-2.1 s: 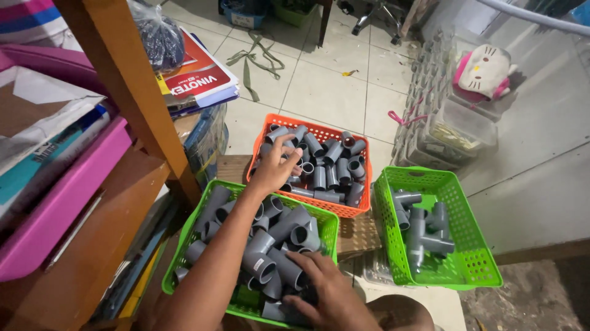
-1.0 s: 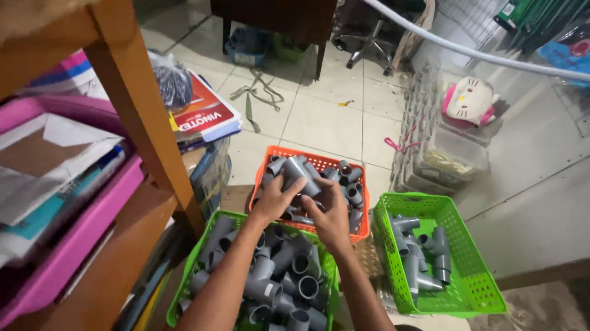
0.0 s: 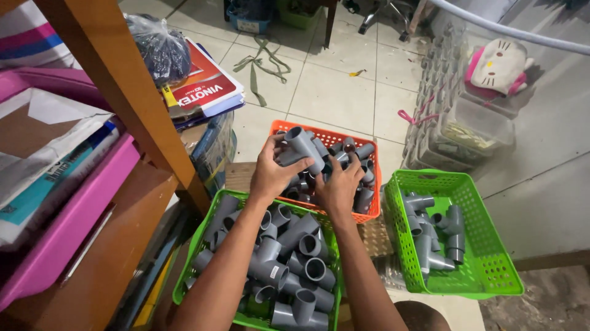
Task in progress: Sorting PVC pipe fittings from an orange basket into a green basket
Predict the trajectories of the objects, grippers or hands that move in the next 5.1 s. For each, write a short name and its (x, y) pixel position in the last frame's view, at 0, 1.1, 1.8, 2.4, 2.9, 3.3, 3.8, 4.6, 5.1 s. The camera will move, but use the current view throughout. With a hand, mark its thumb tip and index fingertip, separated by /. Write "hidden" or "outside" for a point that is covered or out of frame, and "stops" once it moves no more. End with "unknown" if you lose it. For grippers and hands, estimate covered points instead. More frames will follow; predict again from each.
grey PVC tee fitting: (302, 151) (298, 153) (304, 160) (319, 166) (294, 159) (294, 156) (297, 154) (308, 160) (316, 166)
short grey PVC pipe piece: (341, 160) (327, 159) (335, 164) (333, 166) (277, 137) (267, 142) (270, 143) (282, 149) (294, 169)
short grey PVC pipe piece: hidden hidden hidden hidden hidden (315, 177) (318, 176) (332, 160) (341, 160)
left hand: (313, 164)/(290, 139) (308, 164)/(297, 143) (303, 176)/(314, 148) (314, 182)/(321, 157) (295, 152)/(259, 121) (287, 146)/(259, 131) (288, 144)/(259, 137) (302, 153)/(276, 143) (314, 173)/(312, 157)
right hand: (319, 177)/(331, 159) (343, 159)/(332, 147) (356, 165)/(342, 155) (343, 162)/(333, 157) (313, 174)/(315, 166) (308, 185)/(313, 172) (313, 184)/(319, 171) (341, 158)/(333, 148) (333, 163)/(352, 151)

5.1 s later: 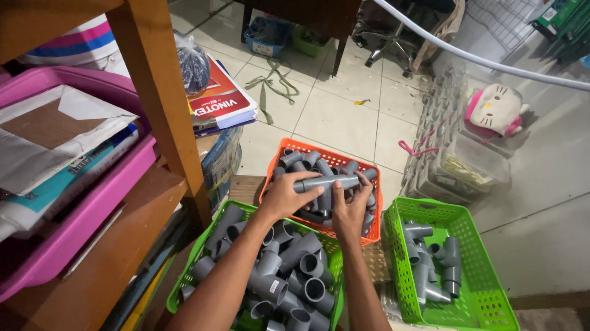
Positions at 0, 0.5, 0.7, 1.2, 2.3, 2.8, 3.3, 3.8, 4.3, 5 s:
grey PVC tee fitting: (323, 186) (306, 165) (302, 163) (299, 164) (304, 169) (305, 172) (310, 175) (312, 177) (314, 178) (454, 250)
short grey PVC pipe piece: (301, 187) hidden hidden hidden hidden hidden hidden hidden (302, 197) (371, 238)
short grey PVC pipe piece: (348, 182) (313, 144) (304, 141) (302, 144) (308, 151) (309, 153) (315, 157) (316, 158) (331, 155) (397, 200)
short grey PVC pipe piece: hidden hidden (321, 197) (318, 199) (332, 185) (327, 186) (324, 188) (322, 189) hidden hidden
left hand: (320, 192)/(319, 177) (302, 168)/(297, 149) (300, 166)/(292, 144) (305, 164)/(290, 143) (307, 168)/(302, 149) (312, 173)/(304, 150) (303, 164)/(312, 150) (303, 163)/(313, 150) (299, 162)/(316, 150) (303, 163)/(321, 166)
right hand: (339, 184)/(358, 174) (322, 190)/(324, 185) (311, 202)/(318, 193) (310, 207)/(319, 193) (346, 184)/(347, 182) (337, 184)/(332, 178) (338, 186)/(332, 181) (291, 214)/(322, 165) (300, 209)/(335, 166) (434, 252)/(467, 240)

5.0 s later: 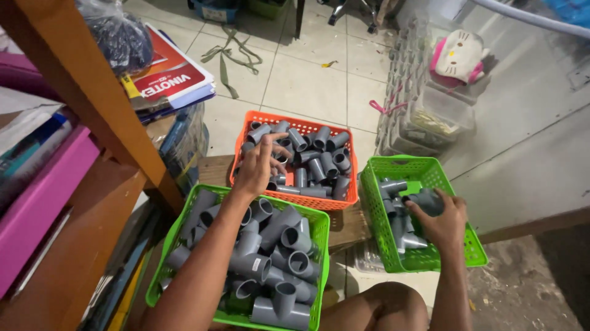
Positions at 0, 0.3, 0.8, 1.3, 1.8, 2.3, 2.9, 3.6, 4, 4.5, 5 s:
grey PVC tee fitting: (426, 201) (418, 207) (434, 218) stops
grey PVC tee fitting: (302, 266) (302, 266) (302, 266) (310, 213) (278, 149) (278, 148) (282, 148) (281, 153) (281, 155) (282, 153) (272, 153)
short grey PVC pipe piece: (346, 203) (376, 215) (423, 234) stops
short grey PVC pipe piece: (368, 163) (396, 178) (442, 201) stops
short grey PVC pipe piece: hidden hidden hidden hidden (319, 141) (321, 137) (310, 131) (301, 134) (297, 141) (289, 138) (274, 132)
left hand: (267, 137)/(288, 138) (265, 137)/(288, 136) (263, 137)/(286, 137) (262, 136)/(286, 137) (282, 141)/(277, 140) (284, 144)/(278, 142) (291, 153)/(287, 127) (297, 161)/(293, 126) (297, 161)/(293, 125) (297, 166)/(286, 129) (279, 142)/(269, 121)
right hand: (407, 207)/(437, 190) (393, 196)/(408, 180) (295, 275)/(288, 241) (331, 211)/(331, 200) (315, 143)/(318, 130) (314, 150)/(326, 131) (325, 126)/(317, 120) (316, 132)/(307, 119) (306, 141)/(297, 127) (300, 147)/(287, 127) (316, 162)/(319, 146)

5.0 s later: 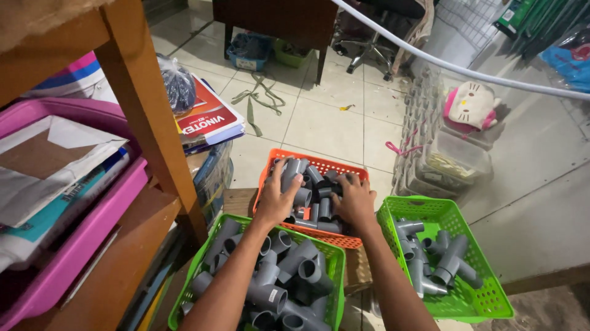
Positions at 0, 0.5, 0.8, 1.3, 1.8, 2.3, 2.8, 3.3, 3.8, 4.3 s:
grey PVC tee fitting: (292, 187) (290, 185) (285, 180) (289, 184) (292, 185) (314, 189) (301, 177) (312, 185) (312, 192) (311, 199)
short grey PVC pipe piece: (295, 167) (289, 166) (280, 163) (285, 165) (279, 168) (290, 192) hidden hidden hidden hidden
short grey PVC pipe piece: hidden (354, 187) (315, 186) (305, 190) (313, 176) (311, 166) (295, 155) (306, 163) (311, 170) (320, 177)
short grey PVC pipe piece: hidden hidden hidden hidden hidden hidden (354, 201) (352, 184) (335, 193) (330, 202)
left hand: (300, 177)/(291, 157) (291, 175)/(284, 156) (285, 170)/(274, 153) (291, 176)/(278, 157) (286, 172)/(275, 166) (306, 182)/(298, 160) (288, 166)/(287, 159) (300, 176)/(297, 164) (303, 183)/(300, 169) (311, 187)/(311, 175)
right hand: (333, 198)/(336, 182) (348, 186)/(351, 177) (327, 187)/(328, 177) (313, 189)/(312, 172) (291, 201)/(329, 158) (323, 201)/(318, 162) (351, 214)/(351, 195) (362, 191)/(365, 180) (343, 195)/(343, 174) (314, 215)/(324, 178)

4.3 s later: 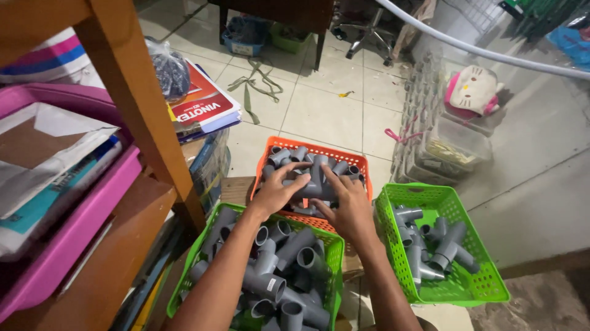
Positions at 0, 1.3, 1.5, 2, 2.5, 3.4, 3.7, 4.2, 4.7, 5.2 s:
grey PVC tee fitting: (311, 188) (436, 219) stops
grey PVC tee fitting: (313, 261) (313, 261) (313, 261) (330, 195) (290, 167) (290, 168) (298, 168) (304, 174) (309, 184) (307, 188)
short grey PVC pipe piece: (320, 165) (420, 206) stops
short grey PVC pipe piece: (330, 191) (450, 216) stops
short grey PVC pipe piece: hidden hidden hidden hidden hidden (324, 194) (328, 193) (328, 180) (337, 179) (334, 180)
left hand: (310, 176)/(311, 164) (287, 156)/(305, 157) (288, 157)/(305, 158) (296, 162)/(303, 161) (298, 154)/(298, 171) (295, 159)/(286, 161) (308, 173)/(297, 156) (311, 184)/(308, 158) (315, 192)/(314, 173) (316, 195)/(318, 173)
right hand: (314, 205)/(324, 167) (352, 250)/(357, 226) (303, 271)/(302, 241) (343, 200)/(351, 173) (299, 194)/(299, 179) (315, 195)/(323, 188) (315, 197)/(321, 187) (330, 185)/(334, 170) (347, 183)/(347, 170) (342, 187)/(346, 169)

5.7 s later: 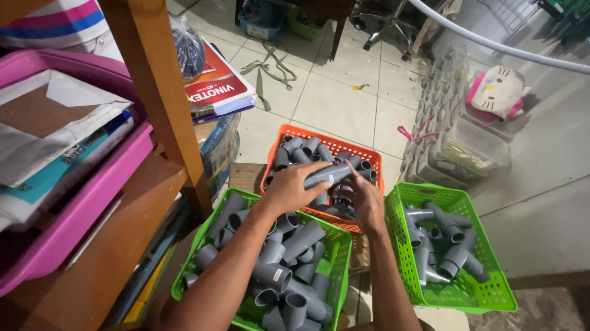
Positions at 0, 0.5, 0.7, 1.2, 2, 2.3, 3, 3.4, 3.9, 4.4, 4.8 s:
grey PVC tee fitting: (318, 179) (298, 152) (297, 154) (303, 159) (308, 174) (309, 173) (318, 190) (319, 171) (313, 163) (319, 174) (320, 177)
short grey PVC pipe piece: (340, 171) (296, 127) (297, 130) (303, 136) (307, 151) (296, 149) (299, 205) hidden hidden hidden hidden
short grey PVC pipe piece: hidden hidden hidden (330, 185) (327, 180) (330, 164) (315, 167) (304, 151) (297, 146) (309, 154) (312, 156)
short grey PVC pipe piece: hidden hidden hidden hidden hidden hidden hidden hidden (327, 180) (349, 172) (349, 173)
left hand: (327, 185)/(332, 163) (294, 151)/(279, 122) (292, 150)/(283, 123) (307, 156)/(296, 122) (320, 178)/(303, 141) (317, 168)/(291, 147) (330, 190)/(325, 149) (314, 171)/(300, 140) (311, 160)/(294, 133) (322, 173)/(314, 138) (326, 177)/(321, 138)
right hand: (357, 179)/(347, 162) (316, 197)/(322, 185) (314, 197)/(320, 182) (317, 193)/(326, 188) (334, 184)/(332, 184) (306, 202)/(345, 155) (336, 200)/(329, 171) (351, 185)/(349, 159) (326, 191)/(329, 172) (363, 177)/(364, 162) (357, 179)/(358, 163)

